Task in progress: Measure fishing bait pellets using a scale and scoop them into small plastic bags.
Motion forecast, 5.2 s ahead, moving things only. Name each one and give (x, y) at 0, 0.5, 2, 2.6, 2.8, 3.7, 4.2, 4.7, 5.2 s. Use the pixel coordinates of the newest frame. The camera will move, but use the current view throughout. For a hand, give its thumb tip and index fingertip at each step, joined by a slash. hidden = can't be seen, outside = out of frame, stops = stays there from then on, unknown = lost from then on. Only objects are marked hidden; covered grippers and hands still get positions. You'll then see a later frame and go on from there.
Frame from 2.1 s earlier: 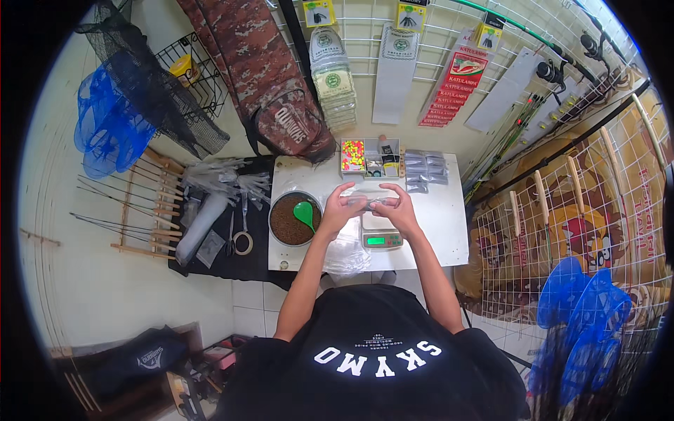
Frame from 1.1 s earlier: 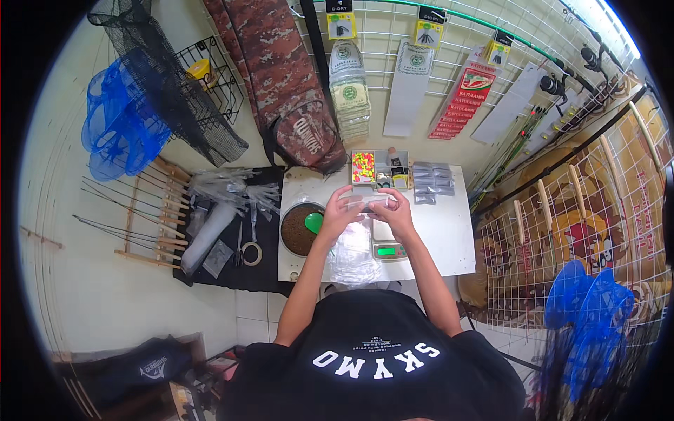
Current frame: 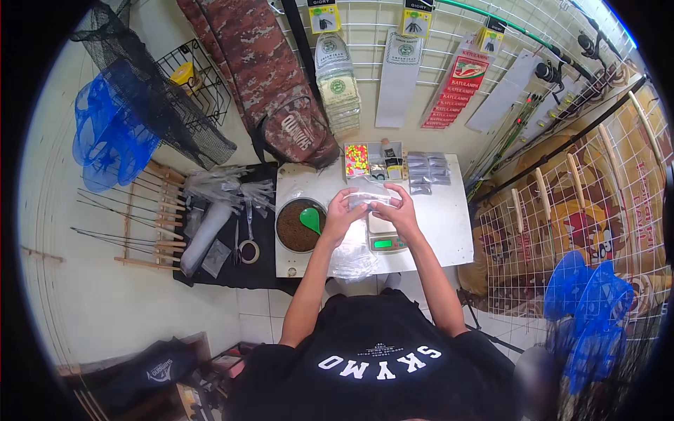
small clear plastic bag of pellets: (370, 199) (381, 197) (388, 193) (377, 200) (374, 199) (366, 196) (357, 210) (376, 228) (422, 222)
left hand: (365, 205)/(359, 191) (373, 201)/(368, 185) (384, 204)/(378, 190) (374, 201)/(373, 197) (373, 201)/(373, 194) (362, 203)/(362, 191) (352, 219)/(354, 202) (364, 225)/(367, 211) (413, 229)/(412, 214)
right hand: (375, 204)/(385, 186) (388, 198)/(397, 181) (399, 196)/(404, 179) (388, 197)/(388, 193) (387, 194)/(387, 194) (381, 192)/(381, 194) (375, 206)/(372, 200) (392, 229)/(388, 227) (430, 224)/(434, 212)

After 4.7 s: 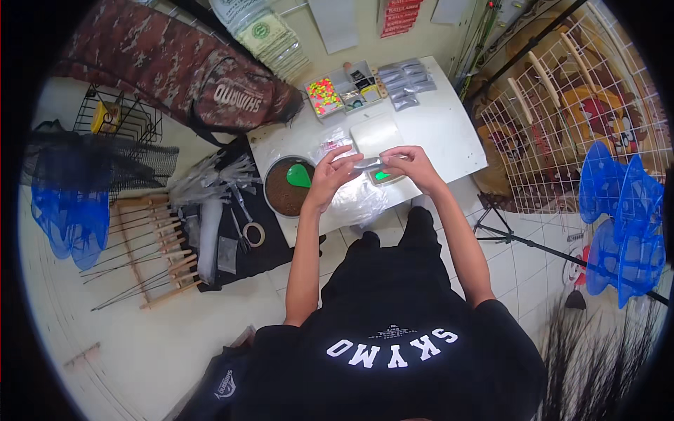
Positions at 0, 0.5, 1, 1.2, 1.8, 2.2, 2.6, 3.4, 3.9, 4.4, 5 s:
small clear plastic bag of pellets: (369, 163) (424, 138) (438, 123) (435, 112) (428, 99) stops
left hand: (354, 166)/(352, 148) (412, 151)/(405, 134) (426, 134)/(417, 123) (419, 127)/(413, 120) (403, 114)/(403, 108) (403, 114)/(403, 106) (402, 116)/(404, 106) (414, 113)/(404, 98) (409, 97)/(397, 84) (405, 95)/(394, 82) (364, 183)/(353, 169)
right hand: (387, 159)/(382, 157) (428, 139)/(428, 125) (438, 127)/(439, 119) (435, 117)/(438, 110) (428, 102)/(434, 99) (428, 103)/(433, 99) (426, 113)/(418, 105) (422, 114)/(418, 98) unknown

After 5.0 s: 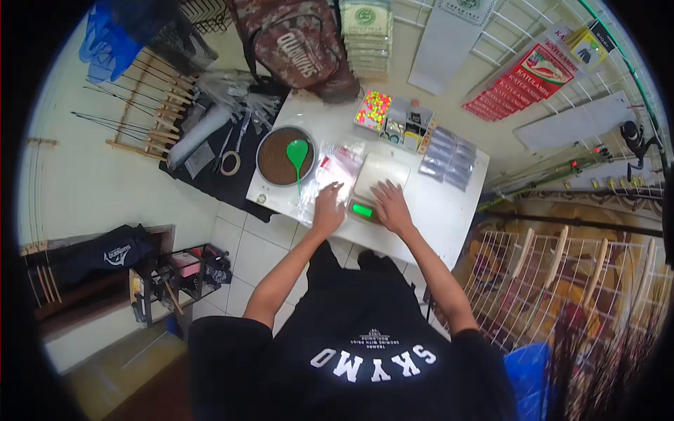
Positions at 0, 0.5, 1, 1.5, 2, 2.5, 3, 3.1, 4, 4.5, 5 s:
small clear plastic bag: hidden hidden hidden (356, 183) (377, 176) (391, 188) (394, 198) (396, 200) (358, 175) (305, 149) (255, 139)
left hand: (342, 203)/(343, 185) (321, 209)/(317, 190) (323, 224)/(320, 208) (346, 208)/(337, 196) (377, 185)/(377, 169) (387, 179)/(388, 166) (398, 195)/(396, 175) (399, 197)/(396, 177) (360, 166)/(352, 154) (296, 147)/(289, 131) (247, 154)/(240, 140)
right hand: (377, 203)/(374, 188) (329, 198)/(334, 179) (344, 194)/(353, 177) (364, 184)/(375, 173) (379, 185)/(388, 178) (392, 201)/(401, 188) (395, 201)/(403, 188) (395, 202)/(404, 188) (367, 180)/(368, 178) (305, 163)/(310, 163) (269, 153)/(274, 157)

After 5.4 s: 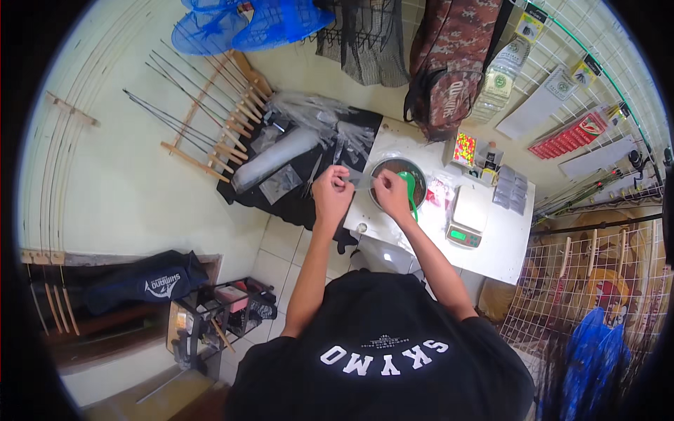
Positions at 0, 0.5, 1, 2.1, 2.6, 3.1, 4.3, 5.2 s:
small clear plastic bag: (360, 181) (347, 187) (350, 195) (330, 190) (350, 197) (350, 194) (365, 188) (372, 188)
green plastic scoop: (408, 184) (408, 184) (408, 184) (415, 196) (410, 187) (412, 183) (404, 179) (413, 179)
left hand: (348, 182)/(347, 172) (334, 183)/(337, 182) (336, 191)/(341, 186) (324, 187)/(327, 177) (346, 193)/(350, 184) (344, 194)/(348, 184) (366, 193)/(368, 179) (373, 190)/(374, 177)
right hand: (378, 180)/(383, 185) (359, 184)/(364, 190) (390, 201)/(394, 206) (423, 204)/(426, 204) (420, 201)/(419, 197) (423, 197)/(422, 189) (417, 201)/(416, 194) (423, 202)/(424, 194)

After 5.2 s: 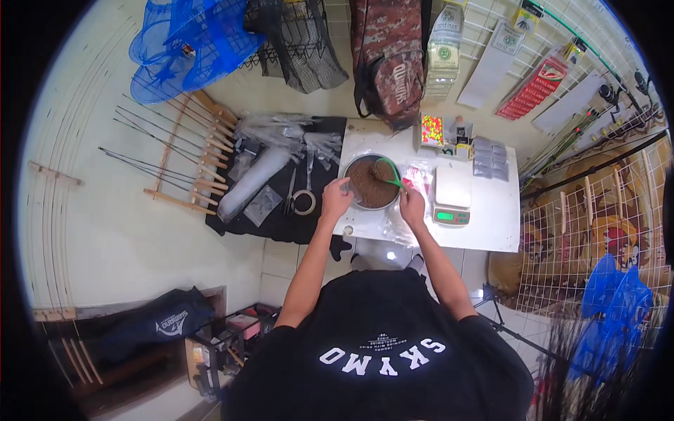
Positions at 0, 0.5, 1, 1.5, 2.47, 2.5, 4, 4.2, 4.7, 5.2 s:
small clear plastic bag: (349, 189) (353, 189) (358, 192) (363, 191) (359, 180) (359, 178) (328, 161) (344, 163) (350, 165) (390, 154)
green plastic scoop: (386, 172) (379, 175) (378, 184) (380, 192) (370, 177) (371, 176) (391, 181) stops
left hand: (349, 192)/(348, 179) (353, 195)/(352, 181) (360, 199)/(359, 182) (364, 199)/(364, 182) (362, 189)/(360, 170) (362, 188)/(359, 168) (331, 164)/(319, 148) (340, 162)/(330, 142) (361, 192)/(359, 171) (383, 167)/(386, 165)
right hand: (402, 191)/(402, 184) (397, 193)/(397, 186) (399, 200)/(398, 193) (403, 205)/(400, 198) (389, 186)/(387, 182) (387, 185)/(387, 181) (350, 197)/(358, 181) (344, 193)/(348, 179) (370, 189)/(368, 170) (402, 169)/(401, 168)

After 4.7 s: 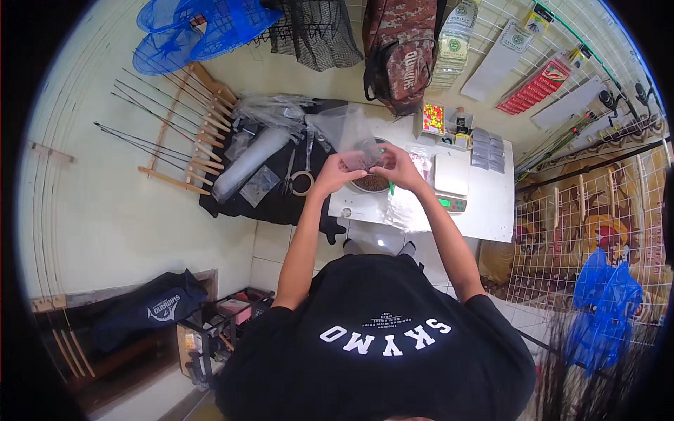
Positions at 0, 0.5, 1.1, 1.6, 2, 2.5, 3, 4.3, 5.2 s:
small clear plastic bag: (355, 147) (395, 138) (443, 154) (464, 170) (460, 164) (465, 174) (464, 164) (454, 180) (479, 154)
left hand: (365, 174)/(363, 154) (388, 151)/(390, 149) (438, 139)/(437, 137) (454, 144)/(454, 143) (455, 152)/(453, 152) (458, 153)/(456, 153) (456, 162)/(454, 163) (443, 193)/(440, 187) (472, 167)/(468, 166)
right hand: (374, 172)/(373, 153) (407, 154)/(405, 153) (453, 162)/(447, 162) (471, 174)/(466, 173) (466, 170)/(464, 162) (481, 160)/(475, 159) (479, 167)/(472, 172) (461, 194)/(460, 190) (505, 137)/(503, 128)

